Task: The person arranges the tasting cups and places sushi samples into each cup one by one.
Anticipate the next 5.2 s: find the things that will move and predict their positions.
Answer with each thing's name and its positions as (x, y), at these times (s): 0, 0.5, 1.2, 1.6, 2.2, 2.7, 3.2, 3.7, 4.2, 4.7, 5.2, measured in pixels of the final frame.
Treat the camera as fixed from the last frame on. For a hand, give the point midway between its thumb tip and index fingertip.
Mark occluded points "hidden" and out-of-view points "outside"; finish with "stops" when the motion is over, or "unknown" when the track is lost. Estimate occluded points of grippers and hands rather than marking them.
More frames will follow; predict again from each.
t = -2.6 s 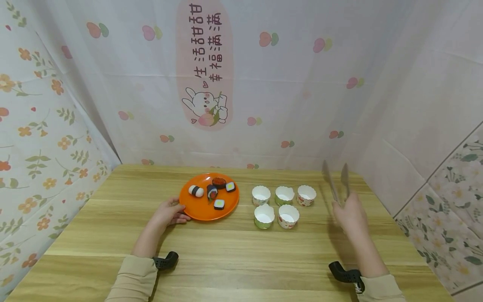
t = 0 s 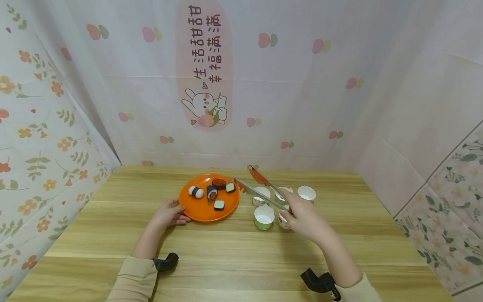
metal serving tongs: (263, 190) (249, 195) (239, 198) (236, 201) (232, 205) (230, 207) (230, 207) (230, 207) (231, 207) (233, 206) (237, 203)
square maki sushi piece: (219, 206) (219, 206) (219, 206) (219, 206) (219, 206) (219, 206) (220, 204) (221, 203) (222, 204) (223, 202) (227, 198)
right hand: (281, 201) (268, 203) (254, 206) (250, 209) (247, 214) (244, 214) (244, 215) (244, 215) (245, 215) (247, 214) (251, 211)

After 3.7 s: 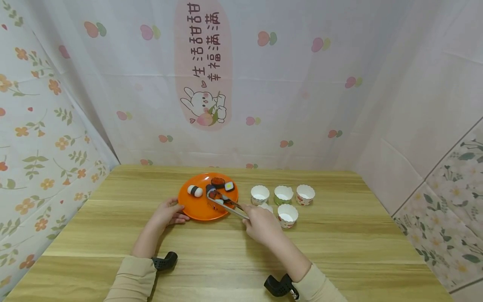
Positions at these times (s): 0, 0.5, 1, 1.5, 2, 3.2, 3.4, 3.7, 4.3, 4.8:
metal serving tongs: (229, 206) (230, 206) (232, 205) (236, 202) (243, 197) (268, 190) (270, 190) stops
square maki sushi piece: (220, 202) (221, 203) (223, 201) (226, 197) (235, 193) (260, 184) (264, 185) (266, 185) (268, 187) hidden
right hand: (243, 214) (245, 214) (246, 213) (250, 210) (258, 207) (282, 198) (285, 198) (288, 198) stops

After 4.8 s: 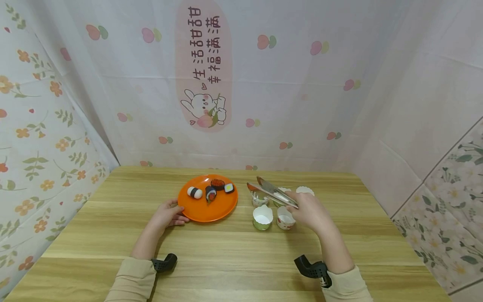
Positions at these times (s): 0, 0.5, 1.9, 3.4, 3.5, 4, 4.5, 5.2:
metal serving tongs: (273, 193) (269, 193) (241, 194) (222, 199) (221, 199) (222, 200) stops
right hand: (289, 201) (284, 201) (257, 203) (236, 208) stops

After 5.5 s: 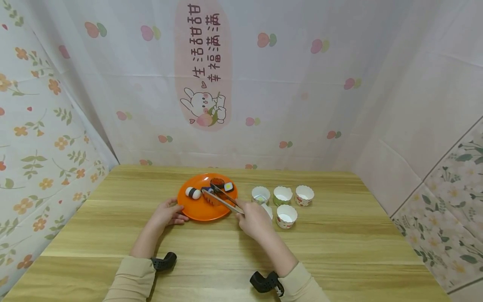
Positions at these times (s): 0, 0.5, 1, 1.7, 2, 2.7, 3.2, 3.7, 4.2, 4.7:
metal serving tongs: (225, 200) (226, 198) (228, 197) (234, 195) (239, 195) (252, 197) (267, 195) (279, 194) (293, 191) (302, 193)
cone-shaped seaweed sushi roll: (208, 191) (209, 190) (209, 189) (213, 185) (218, 185) (233, 186) (245, 185) (255, 182) (268, 180) (278, 184)
right hand: (237, 209) (239, 207) (242, 206) (247, 203) (253, 204) (268, 206) (283, 204) (296, 201) (309, 199) (318, 201)

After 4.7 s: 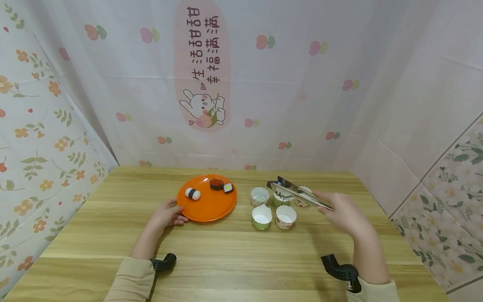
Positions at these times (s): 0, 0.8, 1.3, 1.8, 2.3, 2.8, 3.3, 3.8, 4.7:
metal serving tongs: (301, 194) (307, 196) (307, 197) (305, 197) (303, 196) (298, 194) (288, 192) (274, 191) (244, 191)
cone-shaped seaweed sushi roll: (277, 185) (284, 190) (282, 196) stops
right hand: (317, 201) (323, 205) (323, 205) (322, 204) (319, 203) (314, 200) (305, 200) (291, 199) (260, 200)

